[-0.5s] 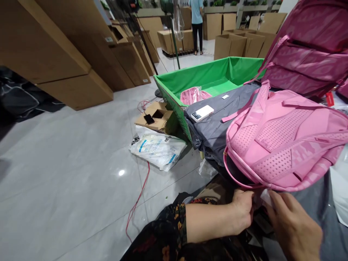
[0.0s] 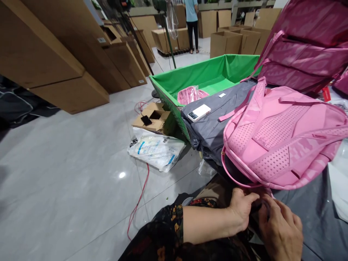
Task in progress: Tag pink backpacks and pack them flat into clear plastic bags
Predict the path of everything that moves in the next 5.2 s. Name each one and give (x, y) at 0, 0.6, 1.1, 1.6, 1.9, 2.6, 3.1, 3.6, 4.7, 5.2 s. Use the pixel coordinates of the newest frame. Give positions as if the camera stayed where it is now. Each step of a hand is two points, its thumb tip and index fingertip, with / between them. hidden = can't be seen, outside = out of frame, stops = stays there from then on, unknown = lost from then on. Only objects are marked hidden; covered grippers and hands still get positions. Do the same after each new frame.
pink backpack: (283, 138) (284, 140) (284, 139) (283, 141) (282, 142) (262, 139) (263, 138) (271, 143) (277, 143) (274, 144)
black hang tag with barcode: (254, 228) hidden hidden (264, 224) (267, 232) (267, 231) (269, 235) (273, 242) hidden hidden
white tissue paper sheet: (263, 203) hidden hidden (266, 206) (267, 209) (279, 232) (282, 239) (289, 247) (276, 224) (277, 224)
left hand: (264, 196)/(261, 190) (263, 196)/(259, 196) (270, 200)/(268, 199) (269, 194)/(267, 198) (275, 199)/(279, 194) (278, 205)/(263, 197) (279, 206)/(263, 195) (285, 209)/(269, 208) (280, 206)/(274, 193) (274, 194)/(269, 192)
right hand: (263, 204)/(263, 195) (268, 193)/(269, 193) (265, 198)/(267, 195) (269, 195)/(267, 197) (271, 194)/(270, 199) unknown

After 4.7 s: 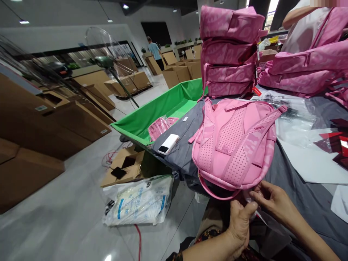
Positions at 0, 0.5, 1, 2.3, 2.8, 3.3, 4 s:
pink backpack: (235, 144) (234, 145) (235, 145) hidden (246, 139) (241, 135) (238, 132)
left hand: (256, 201)/(251, 188) (249, 191)/(249, 189) (249, 192)/(250, 188) (202, 128)/(200, 131) (201, 111)/(198, 112) (203, 110)/(200, 111) (197, 113)/(199, 117)
right hand: (250, 190)/(256, 196) (248, 195)/(248, 196) (244, 194)/(244, 194) unknown

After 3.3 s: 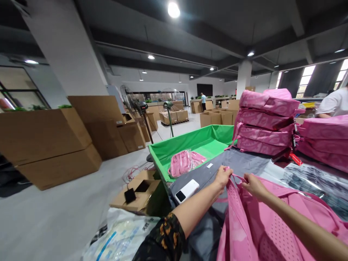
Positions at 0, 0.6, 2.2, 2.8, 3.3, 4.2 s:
pink backpack: (280, 225) (275, 214) (294, 245) (283, 231) (284, 245) (285, 244)
left hand: (232, 171)/(230, 171) (225, 169)/(225, 173) (291, 200)/(290, 188) outside/(340, 245) outside outside
right hand: (242, 181)/(246, 183) (227, 181)/(230, 188) outside outside unknown

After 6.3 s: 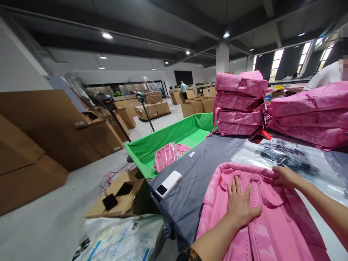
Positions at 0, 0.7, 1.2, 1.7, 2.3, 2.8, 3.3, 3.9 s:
pink backpack: (256, 216) (238, 199) (236, 197) (242, 219) (252, 243) (252, 240) (253, 241) (255, 208)
left hand: (263, 208)/(251, 182) (261, 202)/(251, 173) (262, 207)/(254, 178) (253, 187)/(251, 176) outside outside/(264, 249) outside/(262, 258) (277, 224)/(265, 191)
right hand: (275, 181)/(273, 176) (234, 172)/(232, 171) (233, 168)/(232, 169) (246, 211)/(241, 207) (250, 224)/(246, 226) outside outside/(232, 255) (273, 169)/(270, 169)

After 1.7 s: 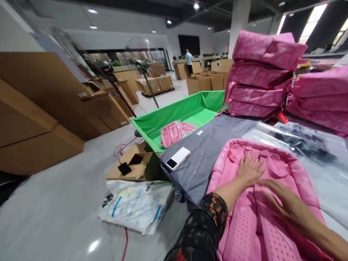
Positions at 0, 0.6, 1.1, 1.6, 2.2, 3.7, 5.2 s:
pink backpack: (261, 199) (259, 215) (261, 215) (262, 211) (265, 190) (262, 208) (262, 208)
clear plastic bag: hidden hidden hidden hidden (315, 153) (317, 175) (321, 212)
left hand: (265, 171)/(263, 160) outside/(253, 258) (259, 232)/(271, 223) outside/(270, 230) (290, 206)/(279, 176) (285, 168)/(304, 181) (315, 238)/(340, 223)
right hand: (259, 191)/(253, 188) (261, 203)/(255, 203) outside (252, 235)/(243, 225) (290, 156)/(285, 156) (346, 210)/(329, 208) outside

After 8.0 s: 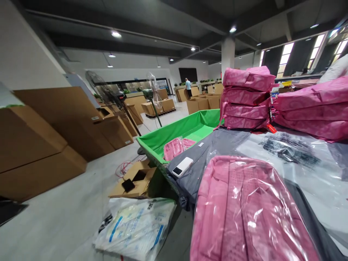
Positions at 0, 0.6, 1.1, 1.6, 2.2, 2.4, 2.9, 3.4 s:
black hang tag with barcode: hidden outside (271, 258) outside outside outside outside outside
white tissue paper sheet: hidden (296, 257) (290, 253) outside outside outside outside outside
clear plastic bag: hidden (247, 185) (248, 192) stops

